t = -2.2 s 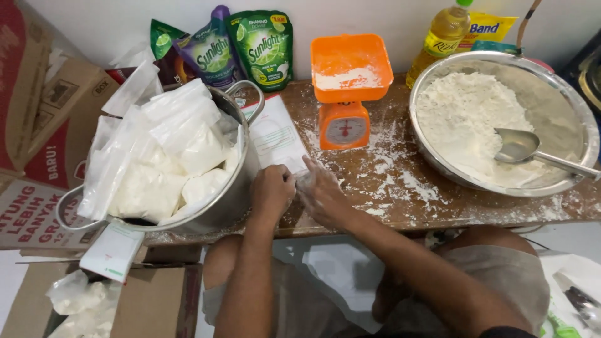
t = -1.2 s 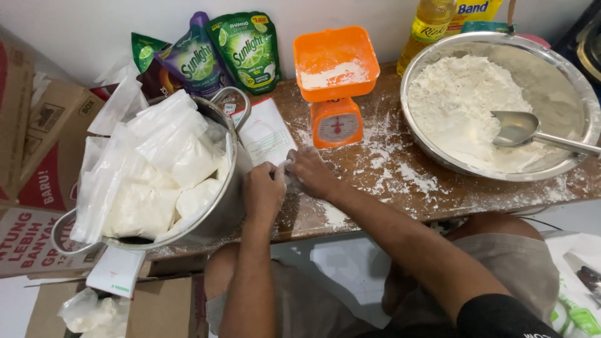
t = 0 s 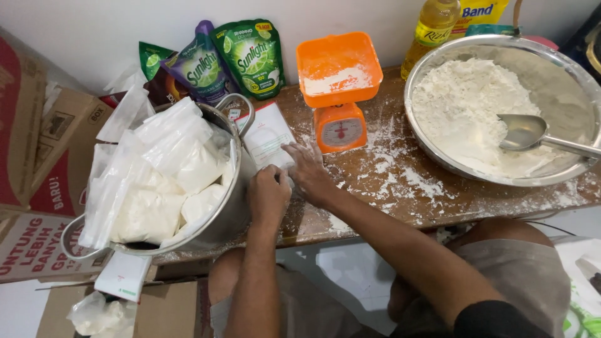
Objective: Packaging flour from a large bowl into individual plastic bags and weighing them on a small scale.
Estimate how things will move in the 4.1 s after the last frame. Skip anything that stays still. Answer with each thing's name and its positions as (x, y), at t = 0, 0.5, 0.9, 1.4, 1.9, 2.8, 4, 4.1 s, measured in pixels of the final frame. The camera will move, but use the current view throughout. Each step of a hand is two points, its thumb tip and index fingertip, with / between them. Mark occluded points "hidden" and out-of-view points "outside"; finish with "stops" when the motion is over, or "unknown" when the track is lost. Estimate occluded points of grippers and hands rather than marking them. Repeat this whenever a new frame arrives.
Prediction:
clear plastic bag: (290, 178) (307, 187) (346, 176) (354, 170) (336, 188) (338, 194) (350, 177) (350, 180)
left hand: (283, 174)/(283, 177) (292, 155)/(303, 175) (310, 172)/(313, 177) (318, 182)/(311, 188) (325, 181)/(324, 197) (339, 176)/(338, 200) (334, 190)/(335, 189) (336, 186)/(336, 186)
right hand: (291, 176)/(290, 175) (314, 196)/(314, 195) (381, 157)/(374, 166) (406, 137)/(381, 148) (348, 219)/(360, 200) (351, 212)/(354, 199) (379, 181)/(369, 170) (371, 183)/(363, 174)

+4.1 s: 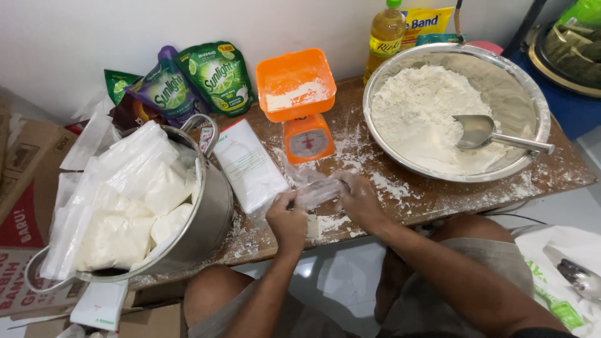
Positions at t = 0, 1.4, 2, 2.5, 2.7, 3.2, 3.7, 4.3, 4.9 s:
clear plastic bag: (316, 188) (316, 178) (312, 191) (317, 189) (313, 174) (319, 185) (317, 191) (319, 193) (322, 191)
left hand: (304, 195)/(304, 195) (295, 195)/(287, 182) (293, 192)/(288, 197) (305, 201)/(301, 202) (294, 203)/(289, 201) (299, 204)/(298, 199) (302, 205)/(301, 201) (307, 207)/(307, 199) (307, 201)/(307, 206)
right hand: (336, 189)/(329, 182) (339, 186)/(342, 169) (335, 184)/(323, 183) (315, 199)/(325, 191) (337, 185)/(339, 178) (346, 189)/(336, 185) (331, 196)/(329, 191) (338, 206)/(329, 200) (327, 197)/(324, 194)

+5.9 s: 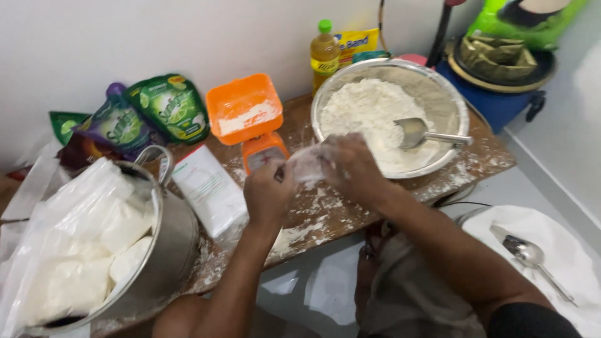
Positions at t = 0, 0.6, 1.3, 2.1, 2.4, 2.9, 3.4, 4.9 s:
clear plastic bag: (307, 164) (372, 155) (379, 147) (371, 131) (389, 127) (390, 137) (383, 139) (373, 138)
metal flour scoop: (420, 134) (420, 134) (411, 132) (400, 109) (432, 95) (420, 131) (406, 134) (398, 94)
left hand: (293, 164)/(287, 169) (362, 151)/(356, 155) (362, 152)/(357, 156) (352, 141)/(349, 139) (368, 136)/(368, 135) (380, 140)/(379, 144) (371, 143)/(370, 151) (356, 139)/(356, 144)
right hand: (322, 163)/(319, 160) (388, 145)/(388, 145) (409, 138)/(421, 138) (413, 110)/(417, 114) (452, 95)/(454, 95) (436, 122)/(441, 133) (399, 122)/(408, 123) (400, 129)/(419, 129)

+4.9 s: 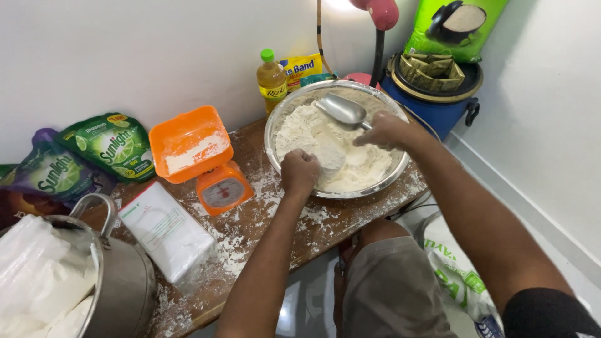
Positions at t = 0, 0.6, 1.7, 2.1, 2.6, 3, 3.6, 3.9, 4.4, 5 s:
clear plastic bag: (329, 158) (332, 164) (334, 167) (331, 165) (337, 159) (332, 160) (331, 165) (337, 163) (342, 165) (333, 169)
metal flour scoop: (347, 113) (333, 122) (343, 140) (325, 136) (358, 124) (343, 139) (354, 127) (366, 147) (359, 149) (355, 148)
left hand: (313, 160)/(314, 165) (314, 163)/(318, 160) (320, 177)/(322, 184) (318, 172)/(322, 180) (322, 161)/(326, 168) (321, 161)/(323, 166) (318, 166)/(320, 170) (325, 170)/(324, 176) (330, 173)/(331, 177) (314, 170)/(314, 169)
right hand: (353, 146)/(371, 144) (348, 147)/(355, 155) (351, 139)/(364, 153) (333, 138)/(346, 152) (372, 123)/(395, 139) (356, 140)/(364, 130) (368, 139)/(382, 136) (372, 154)/(381, 151) (353, 139)/(370, 144) (356, 163)/(356, 164)

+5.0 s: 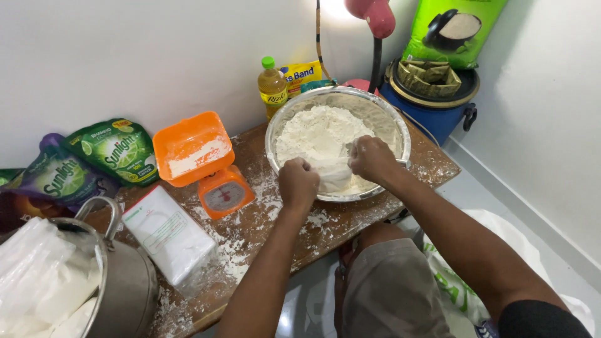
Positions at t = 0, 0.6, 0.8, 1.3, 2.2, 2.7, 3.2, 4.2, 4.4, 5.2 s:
clear plastic bag: (332, 173) (336, 167) (337, 165) (323, 140) (170, 132) (183, 145) (186, 145) (182, 149) stops
left hand: (313, 174)/(313, 174) (322, 167)/(323, 164) (322, 164)/(325, 159) (300, 137)/(302, 131) (135, 134)/(141, 133) (153, 153)/(165, 148) (153, 149)/(164, 147) (186, 249)/(196, 253) (213, 275)/(219, 279) (218, 276)/(224, 277)
right hand: (354, 167)/(354, 168) (357, 160)/(356, 163) (353, 160)/(352, 162) (345, 125)/(343, 128) (191, 106)/(194, 107) (204, 125)/(200, 132) (199, 124)/(205, 132) (263, 197)/(266, 195) (282, 241)/(283, 238) (284, 245)/(284, 244)

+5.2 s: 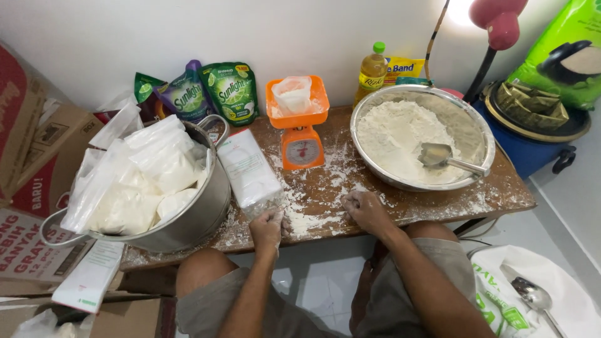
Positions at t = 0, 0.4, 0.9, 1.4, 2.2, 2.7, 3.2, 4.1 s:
clear plastic bag: (292, 96) (292, 96) (293, 96) (295, 95) (347, 69) (418, 131) (408, 151) (408, 153)
metal flour scoop: (441, 157) (441, 157) (441, 157) (441, 157) (441, 157) (441, 157) (433, 153) (443, 144)
left hand: (278, 213)/(281, 216) (280, 154)/(285, 169) (261, 92)/(268, 98) (274, 94)/(267, 94) (320, 68)/(330, 69) (398, 121)/(406, 117) (394, 145)/(393, 149) (395, 143)/(392, 148)
right hand: (342, 206)/(340, 206) (326, 150)/(328, 152) (308, 77)/(313, 87) (314, 84)/(309, 92) (365, 53)/(361, 63) (442, 117)/(434, 119) (433, 136)/(437, 149) (448, 149)/(456, 154)

